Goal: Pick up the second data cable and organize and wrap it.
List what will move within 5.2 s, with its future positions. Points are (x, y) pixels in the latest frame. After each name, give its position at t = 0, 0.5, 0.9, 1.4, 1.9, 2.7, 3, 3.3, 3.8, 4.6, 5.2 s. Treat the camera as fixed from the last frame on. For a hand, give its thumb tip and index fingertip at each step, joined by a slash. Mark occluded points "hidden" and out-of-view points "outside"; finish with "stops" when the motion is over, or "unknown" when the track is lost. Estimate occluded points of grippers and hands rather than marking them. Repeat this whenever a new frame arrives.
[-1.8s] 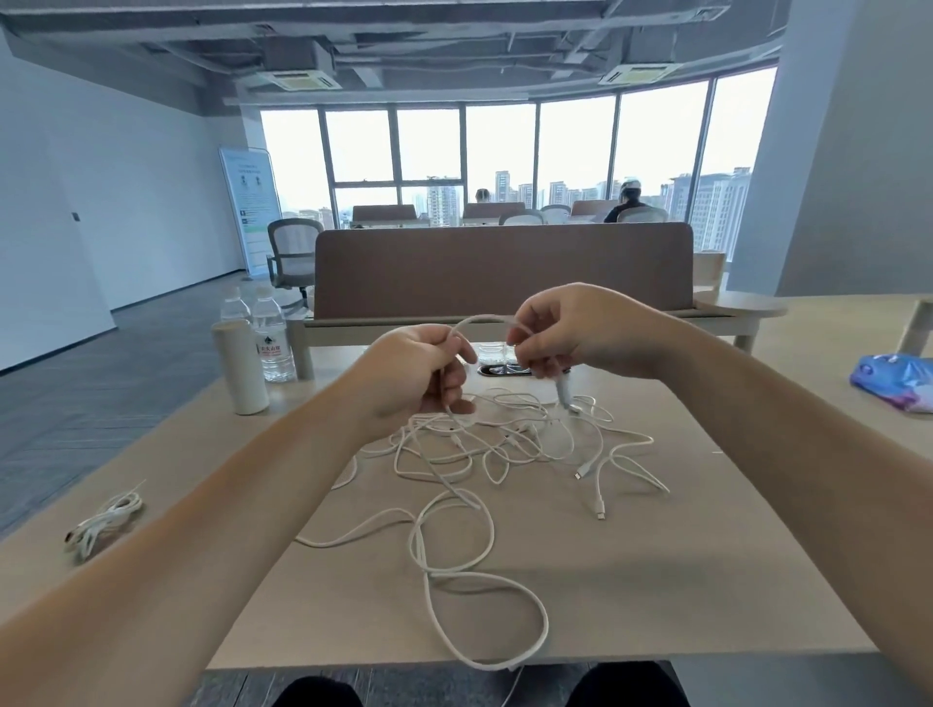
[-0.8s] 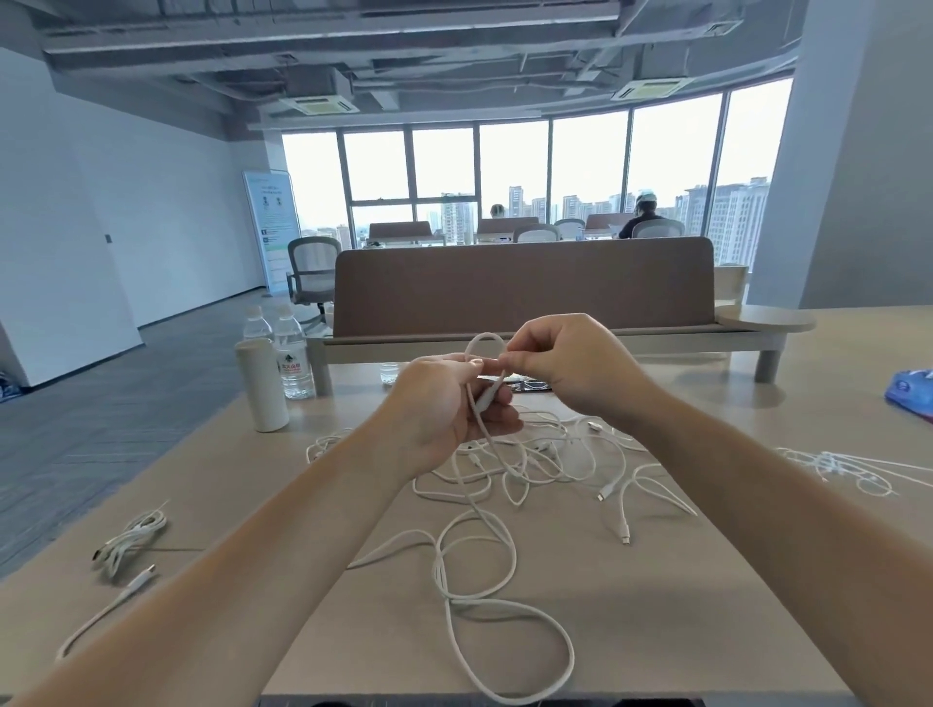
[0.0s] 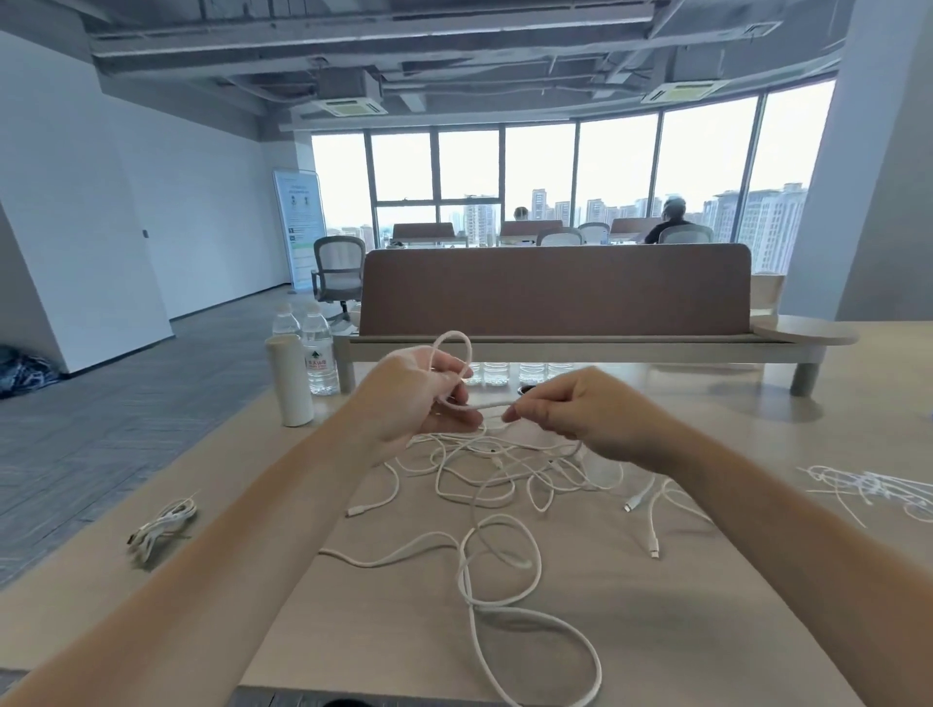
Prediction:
white data cable: (456, 405) (495, 447) (496, 464) (504, 482) (457, 440) (489, 447) (490, 445) (471, 440) (461, 434) (482, 438) (477, 449)
left hand: (453, 377)/(468, 377) (493, 427)/(502, 423) (496, 401)/(514, 449) (505, 410)/(530, 453) (464, 379)/(488, 415) (474, 392)/(504, 417) (480, 374)/(502, 416) (479, 406)/(488, 416) (447, 381)/(475, 403) (482, 383)/(496, 429) (482, 390)/(503, 434)
right hand: (514, 405)/(504, 418) (513, 408)/(519, 409) (520, 431)/(530, 433) (526, 439)/(535, 442) (578, 452)/(576, 449) (504, 391)/(504, 407) (499, 406)/(475, 410) (472, 423)/(477, 439) (484, 444)/(497, 450) (479, 443)/(505, 429) (543, 409)/(547, 422)

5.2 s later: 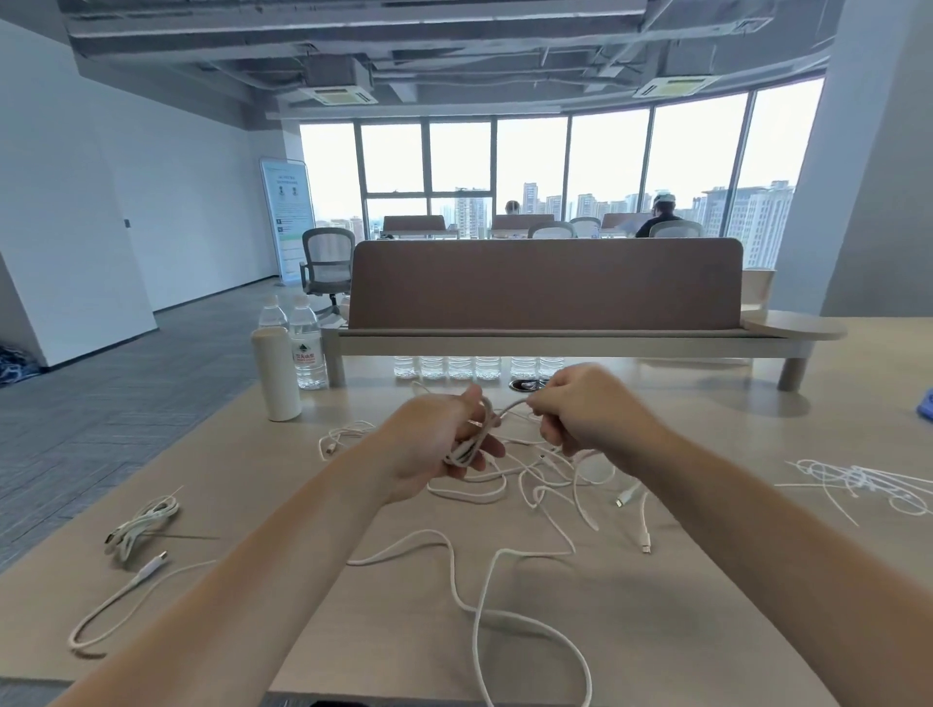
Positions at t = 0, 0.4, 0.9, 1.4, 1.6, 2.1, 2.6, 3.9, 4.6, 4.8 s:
white data cable: (469, 445) (468, 444) (455, 436) (455, 435) (466, 440) (472, 445) (459, 449) (452, 432) (472, 455) (452, 434)
left hand: (475, 384)/(496, 429) (477, 386)/(497, 423) (455, 377)/(485, 419) (457, 383)/(480, 417) (466, 387)/(488, 420) (468, 369)/(482, 421) (472, 392)/(484, 420) (453, 375)/(478, 407) (483, 400)/(499, 438) (458, 381)/(482, 418)
right hand: (536, 403)/(540, 417) (535, 408)/(538, 415) (510, 418)/(495, 395) (539, 404)/(542, 414) (515, 398)/(516, 409) (481, 416)/(473, 428) (468, 430)/(470, 433) (498, 433)/(500, 450) (493, 421)/(517, 445) (530, 460)/(526, 463)

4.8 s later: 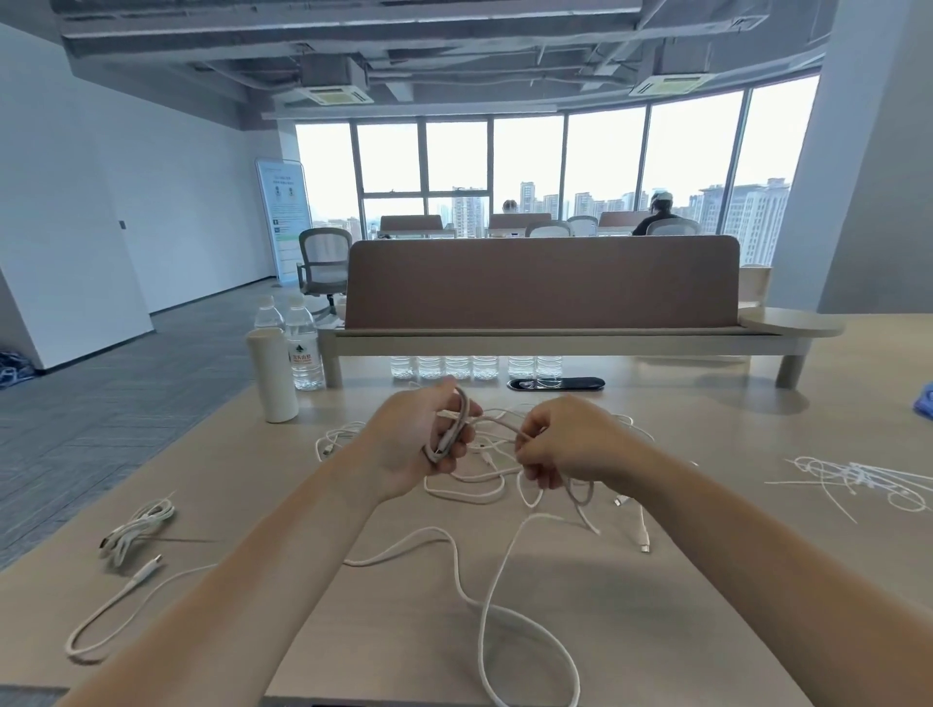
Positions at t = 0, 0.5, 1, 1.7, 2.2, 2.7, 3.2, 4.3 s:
white data cable: (449, 434) (426, 431) (424, 422) (439, 413) (456, 437) (471, 451) (451, 419) (483, 447)
left hand: (454, 381)/(479, 418) (430, 376)/(454, 411) (423, 366)/(448, 398) (439, 358)/(460, 391) (454, 382)/(478, 426) (465, 394)/(491, 434) (454, 359)/(476, 405) (499, 390)/(511, 435)
right hand: (528, 460)/(524, 463) (558, 464)/(547, 467) (554, 450)/(537, 420) (530, 423)/(560, 480) (544, 375)/(520, 397) (491, 422)/(484, 452) (521, 460)/(532, 467) (531, 371)/(522, 392)

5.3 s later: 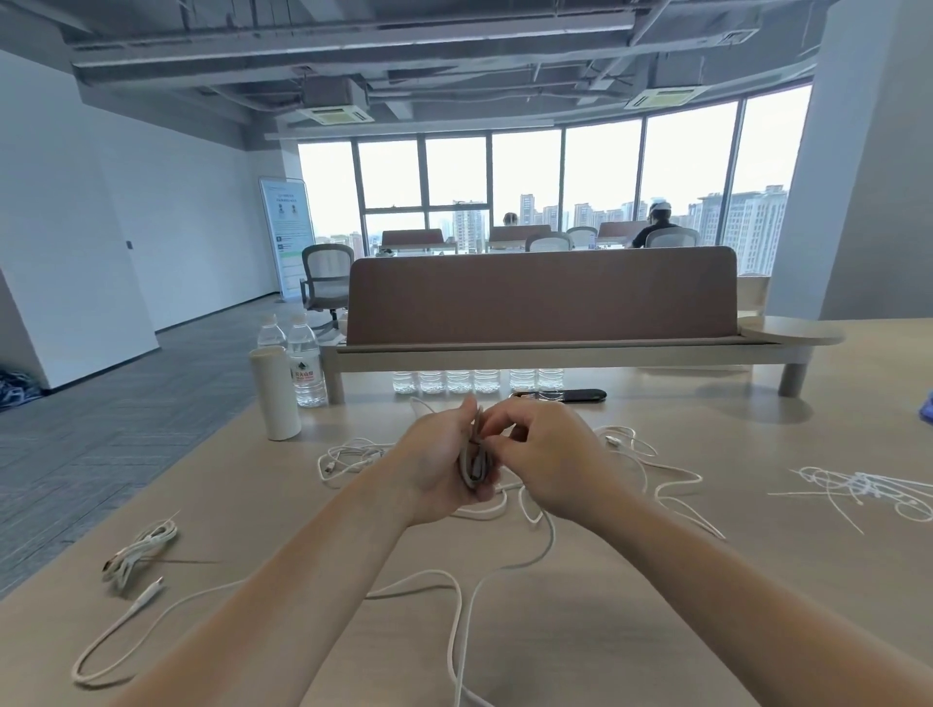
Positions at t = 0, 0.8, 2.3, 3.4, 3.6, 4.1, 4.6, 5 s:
white data cable: (474, 462) (455, 441) (446, 367) (304, 265) (286, 262) (376, 330) (422, 356) (455, 359)
left hand: (475, 399)/(505, 435) (458, 379)/(471, 425) (467, 293)/(479, 366) (268, 212)/(334, 235) (242, 200)/(304, 234) (365, 265)/(401, 318) (420, 288)/(446, 345) (452, 292)/(481, 351)
right hand: (489, 434)/(480, 440) (494, 434)/(494, 442) (553, 302)/(538, 318) (569, 372)/(571, 392) (586, 402)/(591, 427) (649, 216)/(642, 224) (590, 436)/(553, 446) (508, 392)/(503, 443)

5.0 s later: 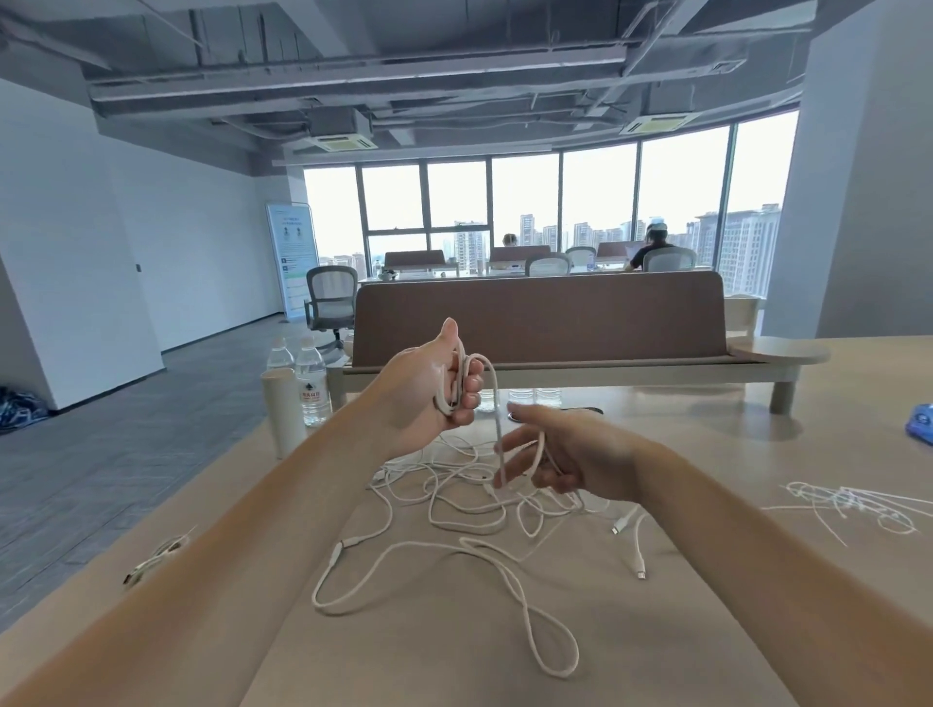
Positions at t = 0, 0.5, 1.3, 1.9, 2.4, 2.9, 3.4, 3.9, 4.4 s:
white data cable: (455, 382) (447, 413) (461, 426) (464, 421) (463, 436) (452, 404) (431, 393) (456, 412) (466, 416)
left hand: (452, 322)/(479, 374) (452, 349)/(466, 402) (471, 371)/(496, 423) (466, 365)/(486, 413) (487, 355)/(483, 414) (439, 350)/(484, 393) (421, 339)/(469, 382) (454, 352)/(486, 398) (469, 358)/(487, 407)
right hand: (504, 412)/(500, 459) (530, 389)/(526, 390) (564, 411)/(559, 407) (478, 412)/(479, 424) (469, 426)/(471, 443) (471, 433)/(468, 443) (492, 471)/(500, 473) (510, 406)/(507, 408) (478, 386)/(511, 407)

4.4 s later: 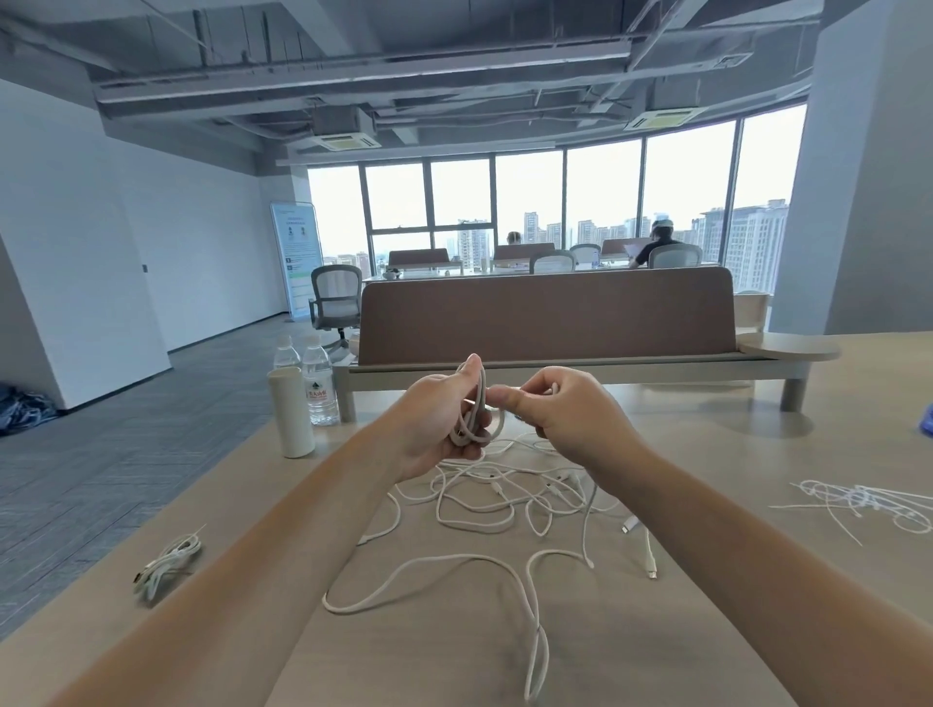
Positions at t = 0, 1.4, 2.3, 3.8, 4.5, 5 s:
white data cable: (475, 414) (441, 410) (469, 439) (477, 438) (460, 430) (451, 412)
left hand: (477, 356)/(497, 405) (443, 354)/(467, 408) (483, 383)/(494, 434) (474, 364)/(509, 427) (473, 389)/(483, 418) (458, 383)/(471, 398)
right hand: (487, 384)/(521, 405) (545, 455)/(554, 480) (521, 358)/(525, 391) (487, 401)/(477, 407) (478, 420)/(468, 425) (464, 430)/(466, 454)

